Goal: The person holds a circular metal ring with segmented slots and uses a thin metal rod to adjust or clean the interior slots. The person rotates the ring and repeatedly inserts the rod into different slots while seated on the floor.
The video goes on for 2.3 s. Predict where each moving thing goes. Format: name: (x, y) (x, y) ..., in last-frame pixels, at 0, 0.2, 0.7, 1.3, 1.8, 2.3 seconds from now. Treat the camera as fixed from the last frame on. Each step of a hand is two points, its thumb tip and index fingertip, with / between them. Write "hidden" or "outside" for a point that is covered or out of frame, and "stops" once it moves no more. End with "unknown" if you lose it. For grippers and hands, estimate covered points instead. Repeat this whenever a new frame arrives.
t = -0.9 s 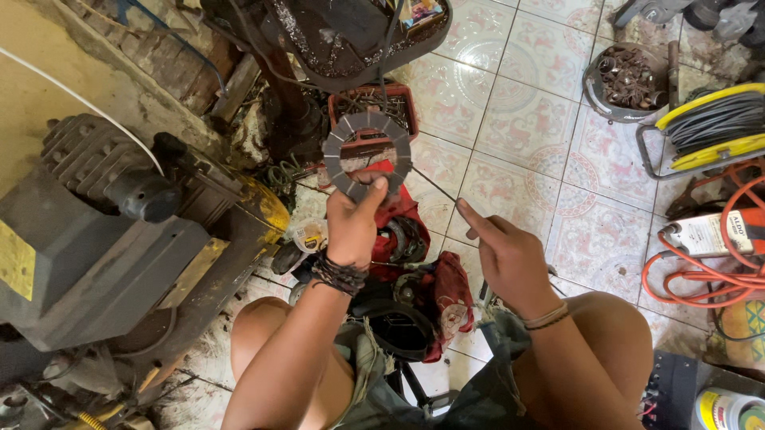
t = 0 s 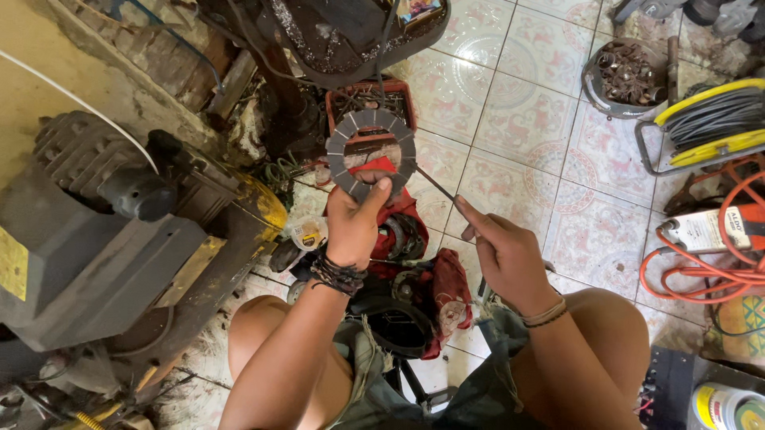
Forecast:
segmented metal ring: (371, 154) (376, 157) (390, 172) (468, 227) (482, 231) (469, 216)
thin hacksaw blade: (449, 196) (450, 198) (456, 208) (520, 214) (544, 216) (526, 205)
left hand: (379, 181)/(384, 180) (386, 186)/(387, 183) (399, 197)/(397, 198) (470, 257)/(470, 259) (483, 259)/(486, 259) (472, 242)/(465, 239)
right hand: (487, 233)/(459, 201) (486, 234)/(460, 202) (482, 242)/(457, 207) (511, 257)/(531, 209) (524, 264)/(557, 215) (509, 237)/(533, 200)

